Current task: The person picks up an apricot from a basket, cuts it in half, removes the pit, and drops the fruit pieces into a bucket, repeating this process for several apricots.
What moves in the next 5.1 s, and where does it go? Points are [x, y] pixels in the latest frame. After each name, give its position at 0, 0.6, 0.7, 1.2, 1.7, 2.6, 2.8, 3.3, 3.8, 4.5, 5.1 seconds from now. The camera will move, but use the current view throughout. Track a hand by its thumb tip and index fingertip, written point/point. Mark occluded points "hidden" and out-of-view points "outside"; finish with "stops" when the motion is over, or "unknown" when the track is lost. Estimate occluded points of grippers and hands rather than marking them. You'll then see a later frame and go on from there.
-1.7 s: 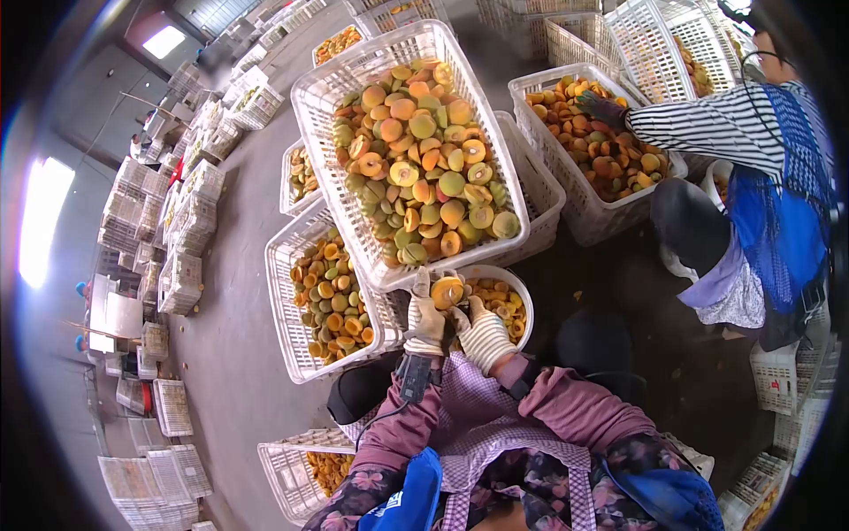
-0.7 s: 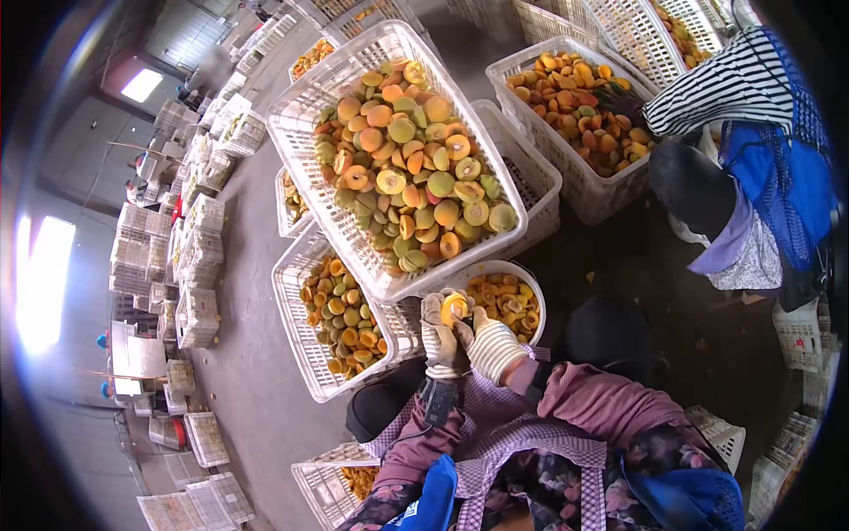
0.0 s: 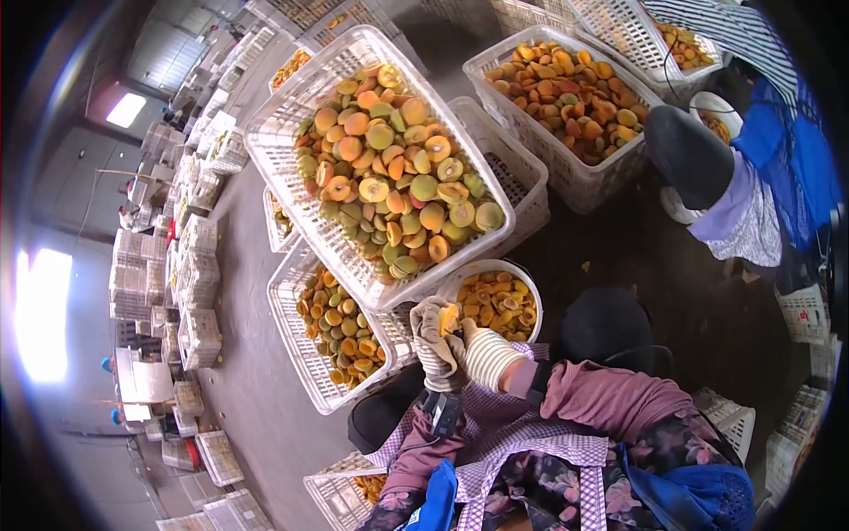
small metal pitting knife: [455, 339] [454, 351] [454, 352] [452, 349] [448, 323] [458, 307] [464, 279] [455, 250] [429, 309] [436, 324] [441, 335]
orange apricot half: [448, 317] [454, 337] [456, 338] [456, 338] hidden hidden hidden hidden hidden hidden hidden
pale green apricot half: hidden hidden hidden hidden hidden [399, 265] [413, 255] [435, 271] hidden hidden hidden
yellow-orange apricot half: hidden hidden hidden hidden hidden hidden hidden [401, 285] [409, 293] [418, 303] [428, 328]
left hand: [430, 312]/[439, 308] [450, 320]/[456, 333] [448, 315]/[456, 328] [453, 319]/[462, 315] [405, 263]/[395, 253] [399, 267]/[390, 260] [401, 261]/[405, 253] [409, 278]/[406, 265] [374, 286]/[398, 278] [383, 295]/[412, 295] [402, 306]/[427, 317]
right hand: [450, 340]/[462, 332] [449, 359]/[450, 354] [449, 358]/[449, 355] [437, 356]/[440, 364] [445, 328]/[447, 345] [449, 312]/[450, 327] [449, 284]/[456, 282] [432, 260]/[434, 264] [421, 314]/[435, 298] [432, 329]/[442, 308] [432, 349]/[437, 340]

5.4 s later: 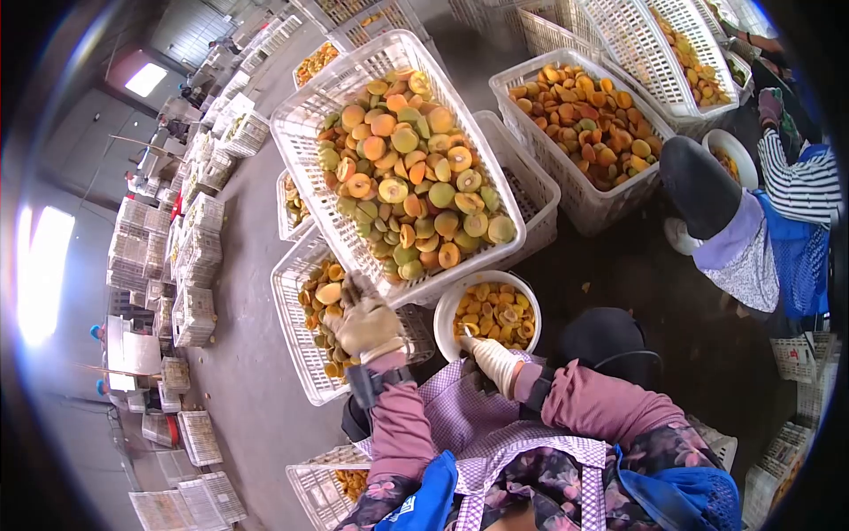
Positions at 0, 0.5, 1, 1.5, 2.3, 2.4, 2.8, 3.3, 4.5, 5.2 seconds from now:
small metal pitting knife: [467, 333] [465, 309] [457, 323] [458, 329] [447, 345] [460, 334] [459, 323] [455, 318] hidden hidden
green-yellow apricot half: hidden [449, 293] [444, 313] [447, 316] [408, 306] [343, 290] hidden hidden hidden hidden
green-yellow apricot half: hidden hidden hidden hidden hidden hidden hidden [442, 303] [442, 320] [455, 343]
left hand: [351, 297]/[361, 278] [436, 293]/[438, 284] [426, 305]/[441, 301] [437, 312]/[443, 303] [419, 307]/[413, 293] [378, 302]/[358, 299] [405, 250]/[391, 240] [428, 294]/[441, 289] [429, 311]/[442, 305] [455, 334]/[461, 331]
right hand: [458, 337]/[458, 360] [456, 313]/[462, 314] [450, 330]/[465, 320] [449, 336]/[454, 341] [438, 352]/[436, 358] [451, 342]/[451, 356] [450, 330]/[450, 340] [448, 325]/[463, 312] [453, 344]/[457, 327] [456, 364]/[455, 356]

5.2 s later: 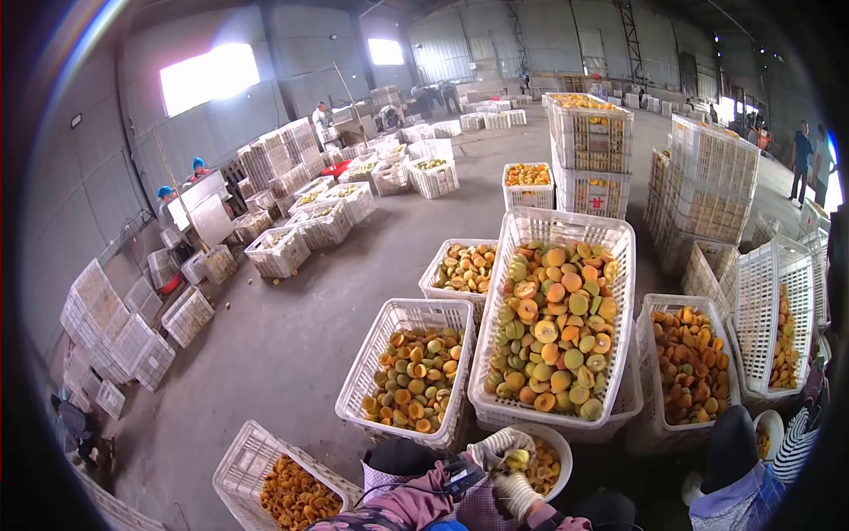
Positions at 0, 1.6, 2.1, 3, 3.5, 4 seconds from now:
orange apricot half: hidden [539, 402] [533, 434] [528, 433] [527, 440] hidden
left hand: [522, 454]/[530, 454] [526, 402]/[532, 389] [523, 419]/[540, 429] [519, 413]/[533, 425] [534, 425]/[532, 439] [525, 385]/[516, 375]
right hand: [491, 476]/[492, 469] [541, 449]/[535, 452] [521, 449]/[527, 441] [523, 452]/[533, 443] [513, 455]/[516, 456] [528, 449]/[514, 461]

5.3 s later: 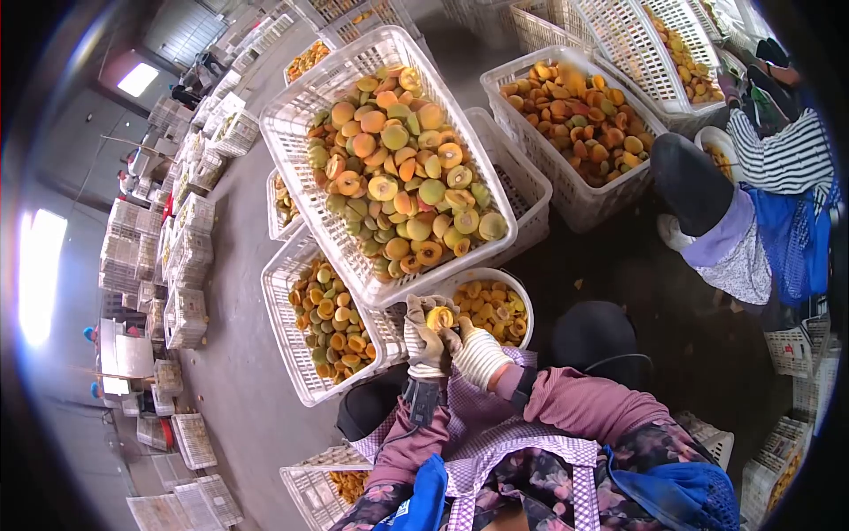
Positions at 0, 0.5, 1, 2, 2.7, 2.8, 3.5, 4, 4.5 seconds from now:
small metal pitting knife: [454, 329] hidden hidden hidden [461, 310] [458, 311] hidden hidden hidden
yellow apricot half: [439, 319] [436, 329] [327, 297] hidden hidden hidden hidden hidden hidden
orange apricot half: hidden hidden hidden [457, 287] [450, 295] [448, 297] [442, 308] [444, 310] [445, 321]
left hand: [406, 300]/[429, 307] [437, 307]/[441, 289] [342, 294]/[341, 276] [454, 313]/[451, 289] [443, 303]/[449, 289] [438, 299]/[445, 289] [419, 296]/[446, 298] [428, 299]/[448, 299] [442, 315]/[449, 307]
right hand: [448, 333]/[456, 329] [438, 342]/[442, 337] [446, 334]/[446, 360] [452, 319]/[447, 311] [452, 317]/[458, 306] [453, 316]/[462, 303] [446, 327]/[443, 312] [452, 325]/[453, 318] [445, 338]/[447, 330]

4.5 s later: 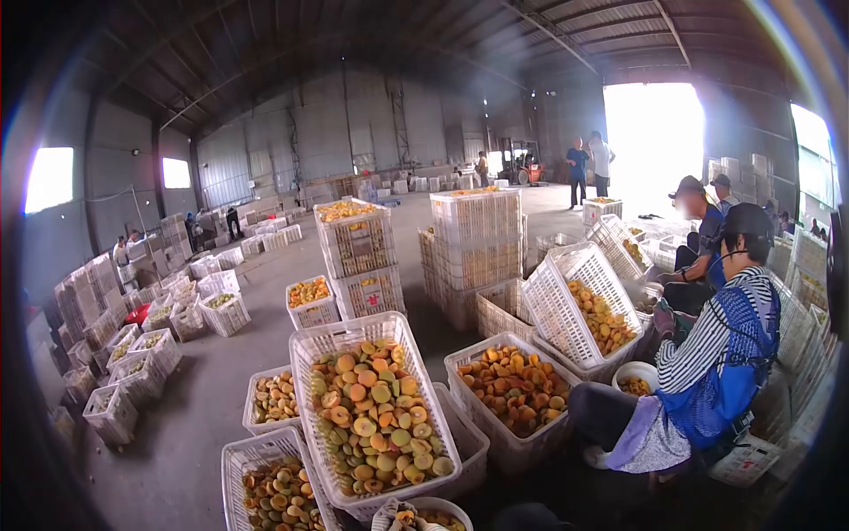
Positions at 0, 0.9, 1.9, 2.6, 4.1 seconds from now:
orange apricot half: hidden hidden [394, 474] [401, 509] hidden
left hand: [405, 511]/[410, 508] [379, 485]/[359, 484] [394, 481]/[383, 468] [384, 495]/[397, 499] [373, 466]/[368, 453]
right hand: [405, 529]/[405, 526] [415, 521]/outside [419, 512]/[417, 519] [407, 524]/[417, 517] [406, 525]/outside

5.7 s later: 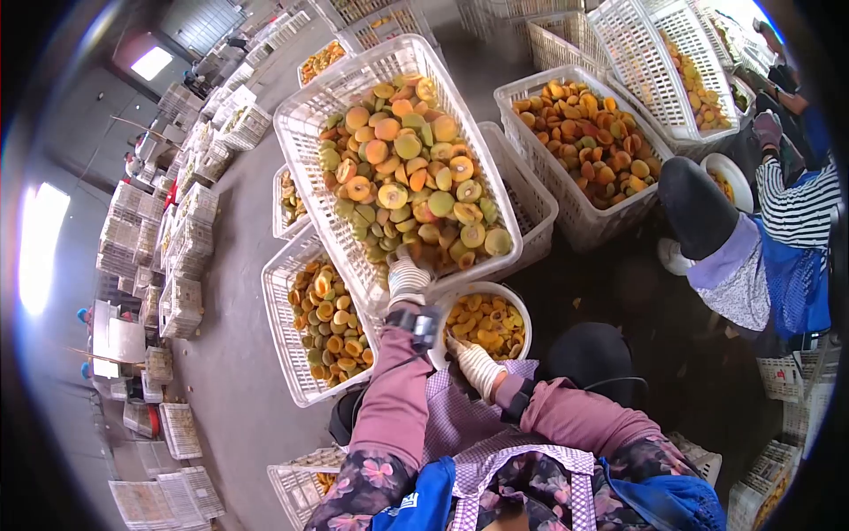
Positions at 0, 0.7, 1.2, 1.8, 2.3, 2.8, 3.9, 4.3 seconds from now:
orange apricot half: hidden [447, 313] [446, 321] [321, 299] hidden hidden hidden hidden
left hand: [422, 266]/[404, 249] [423, 307]/[449, 303] [427, 309]/[443, 312] [382, 285]/[365, 273] [422, 275]/[419, 270] [433, 320]/[439, 311] [382, 280]/[376, 276] [413, 268]/[403, 256]
right hand: [450, 334]/[447, 359] [450, 328]/[459, 324] [447, 339]/[461, 338] [451, 339]/[448, 361] [455, 320]/[451, 326] [449, 341]/[454, 327] [448, 330]/[451, 358] [451, 329]/[449, 348]

